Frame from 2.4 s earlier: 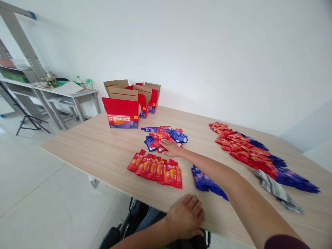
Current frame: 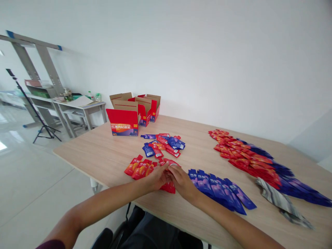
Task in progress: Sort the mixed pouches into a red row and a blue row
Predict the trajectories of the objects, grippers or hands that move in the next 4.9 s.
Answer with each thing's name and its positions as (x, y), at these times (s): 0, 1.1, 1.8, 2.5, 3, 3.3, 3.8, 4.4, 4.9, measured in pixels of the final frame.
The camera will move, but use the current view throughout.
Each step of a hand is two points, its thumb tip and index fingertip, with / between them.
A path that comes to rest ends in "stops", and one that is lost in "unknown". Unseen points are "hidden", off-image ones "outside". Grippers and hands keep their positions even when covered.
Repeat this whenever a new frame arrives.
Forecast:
red pouch: (172, 165) (172, 162) (186, 164) (168, 170) (158, 173) (156, 172) (150, 176) stops
red pouch: (165, 163) hidden (135, 166) (138, 168) (138, 166) (138, 166) hidden hidden hidden
right hand: (171, 175)/(164, 168) (173, 160)/(171, 160) (193, 158)/(182, 157) (170, 170)/(173, 158) (161, 172)/(160, 167) (159, 169)/(158, 165) (152, 176)/(152, 169) (144, 186)/(146, 174) (143, 184)/(146, 174)

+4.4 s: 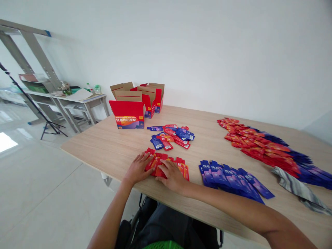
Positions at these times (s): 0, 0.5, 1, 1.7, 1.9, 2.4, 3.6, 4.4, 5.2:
red pouch: (166, 143) (166, 143) (167, 144) (173, 142) (177, 145) (177, 165) (174, 172) stops
left hand: (153, 169)/(154, 157) (150, 165)/(151, 156) (154, 170)/(151, 155) (156, 173)/(153, 153) (157, 181)/(155, 156) (159, 180)/(159, 160) (158, 178)/(160, 164) (153, 166)/(152, 155) (153, 164)/(152, 157)
right hand: (156, 179)/(157, 167) (156, 178)/(157, 166) (168, 150)/(164, 143) (177, 146)/(174, 146) (181, 146)/(182, 146) (179, 169)/(179, 163) (178, 183)/(175, 183) (181, 152)/(180, 148) (188, 145)/(186, 145)

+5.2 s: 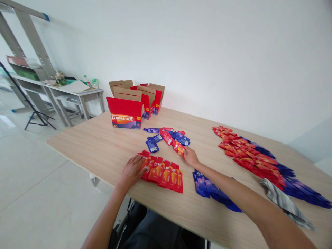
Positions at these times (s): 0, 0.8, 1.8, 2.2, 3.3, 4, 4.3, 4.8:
red pouch: (178, 148) (190, 156) (149, 174) (163, 174) (171, 174) (164, 175) stops
red pouch: (177, 146) (187, 152) (140, 160) (135, 164) (145, 165) stops
left hand: (146, 167)/(146, 159) (145, 167)/(147, 159) (139, 166)/(136, 150) (134, 164)/(135, 156) (145, 161)/(148, 160) (149, 180)/(156, 164) (149, 180)/(157, 165) (135, 149)/(141, 147)
right hand: (184, 150)/(181, 150) (190, 154)/(191, 159) (153, 169)/(147, 165) (162, 176)/(161, 167) (172, 170)/(170, 163) (165, 174)/(165, 169) (165, 175)/(166, 170) (155, 201)/(158, 177)

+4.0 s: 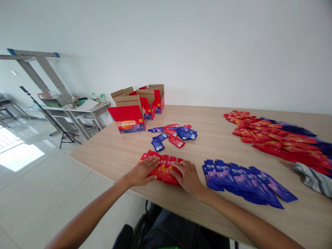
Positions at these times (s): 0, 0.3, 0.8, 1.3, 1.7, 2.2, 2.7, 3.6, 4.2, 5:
red pouch: (176, 142) (176, 142) (176, 142) (176, 142) (176, 142) (172, 139) (177, 143) (186, 148) (185, 147) (173, 147)
red pouch: hidden hidden hidden hidden hidden hidden (178, 145) (190, 157) (192, 159) (174, 157)
left hand: (156, 178)/(161, 162) (156, 178)/(162, 163) (138, 151)/(145, 148) unknown
right hand: (171, 170)/(171, 166) (171, 172)/(172, 167) (163, 197)/(164, 174) (168, 205)/(164, 175) (171, 154)/(168, 144) (168, 141)/(172, 135) (175, 148)/(177, 139) (181, 149)/(187, 141) (185, 149)/(189, 142) (175, 136)/(174, 140)

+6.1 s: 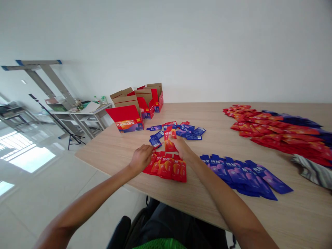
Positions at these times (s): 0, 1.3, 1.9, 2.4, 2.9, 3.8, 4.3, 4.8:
red pouch: (170, 142) (173, 149) (157, 150) (153, 160) (151, 161) stops
left hand: (152, 152)/(155, 151) (159, 177)/(162, 165) (153, 160)/(151, 143) (150, 167)/(152, 158) (147, 168)/(148, 159) (133, 148)/(140, 150) (139, 134)/(138, 140) (139, 129)/(139, 135)
right hand: (168, 135)/(167, 136) (167, 144)/(168, 143) (159, 145)/(159, 142) (155, 156)/(154, 153) (156, 159)/(150, 155) (153, 162)/(148, 157) (145, 166)/(143, 166) (155, 175)/(151, 171)

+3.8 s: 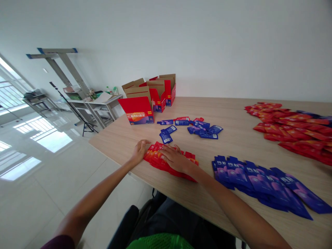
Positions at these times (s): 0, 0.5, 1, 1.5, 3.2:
blue pouch: (195, 130) (195, 130) (195, 130) (195, 130) (206, 126)
left hand: (144, 141)/(150, 143) (150, 127)/(149, 133) (149, 122)/(149, 127) stops
right hand: (163, 156)/(158, 151) (156, 160)/(154, 160) (165, 170)/(161, 166) (184, 133)/(190, 123) (203, 128)/(208, 128)

